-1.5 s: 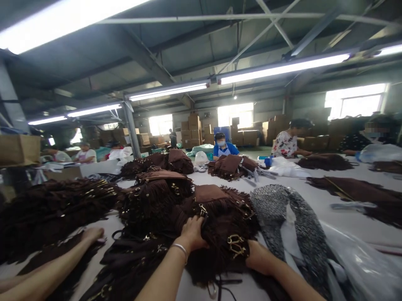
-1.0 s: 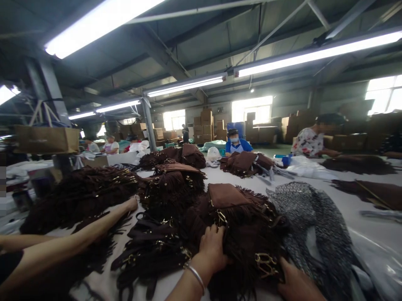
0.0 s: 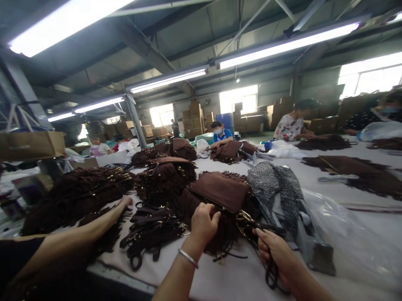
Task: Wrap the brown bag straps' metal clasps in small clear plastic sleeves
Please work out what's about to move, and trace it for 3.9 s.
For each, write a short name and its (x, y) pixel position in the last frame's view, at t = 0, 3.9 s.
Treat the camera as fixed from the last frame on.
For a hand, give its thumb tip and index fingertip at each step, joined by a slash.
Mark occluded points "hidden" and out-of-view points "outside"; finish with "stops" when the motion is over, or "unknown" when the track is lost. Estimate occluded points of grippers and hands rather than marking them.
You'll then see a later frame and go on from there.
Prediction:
brown fringed bag with strap: (218, 197) (228, 207)
left hand: (221, 216)/(219, 212) (258, 240)/(255, 250)
right hand: (254, 230)/(255, 235) (353, 260)/(349, 261)

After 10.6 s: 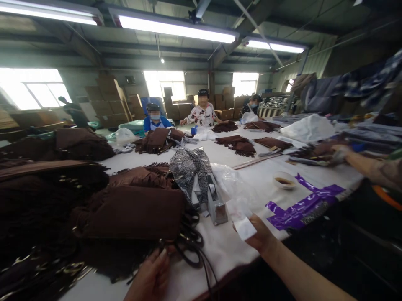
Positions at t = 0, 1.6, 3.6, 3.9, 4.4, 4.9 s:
small clear plastic sleeve: (244, 227) (171, 253) hidden (176, 248) (169, 253) (173, 255)
bunch of clear plastic sleeves: (246, 230) (275, 280) hidden hidden hidden hidden
left hand: (166, 251)/(172, 250) (171, 260)/(174, 255) unknown
right hand: (234, 211)/(232, 212) (273, 275)/(276, 286) outside outside outside (218, 298)/outside

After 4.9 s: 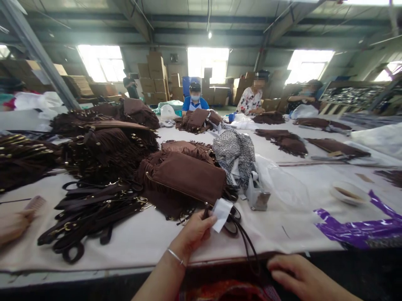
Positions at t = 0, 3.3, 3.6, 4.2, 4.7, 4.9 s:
small clear plastic sleeve: (220, 214) hidden hidden (224, 226) (224, 256) (222, 258)
right hand: (264, 260)/(261, 265) (334, 186)/(340, 185) (301, 192)/(303, 208) (224, 213)/(224, 221) (219, 240)/(222, 248) (217, 240)/(220, 248)

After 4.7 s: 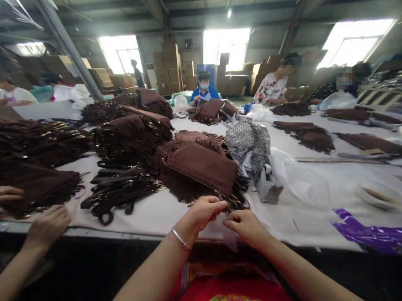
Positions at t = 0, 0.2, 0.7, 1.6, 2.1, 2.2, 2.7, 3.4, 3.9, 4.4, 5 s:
small clear plastic sleeve: (230, 236) (228, 237) (227, 239) (228, 236) (226, 237) (227, 237) (229, 243) (224, 228) (224, 228) (229, 225) (230, 224)
right hand: (226, 222)/(229, 229) (224, 221)/(227, 229) (225, 223)/(224, 228) (226, 225)/(225, 229) (223, 224)/(224, 232) (223, 224)/(224, 231) (228, 228)/(226, 231) (225, 224)/(225, 217) (224, 223)/(224, 218) (227, 219)/(229, 209) (228, 216)/(228, 221)

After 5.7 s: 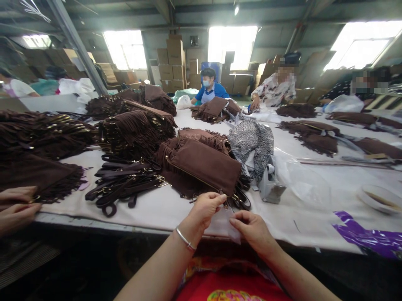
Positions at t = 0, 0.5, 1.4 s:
small clear plastic sleeve: (233, 226) (225, 226) (219, 210)
left hand: (228, 196)/(224, 201) (220, 201)/(221, 209) (220, 197)/(219, 205)
right hand: (230, 219)/(232, 223) (225, 218)/(227, 223) (221, 200)/(222, 209)

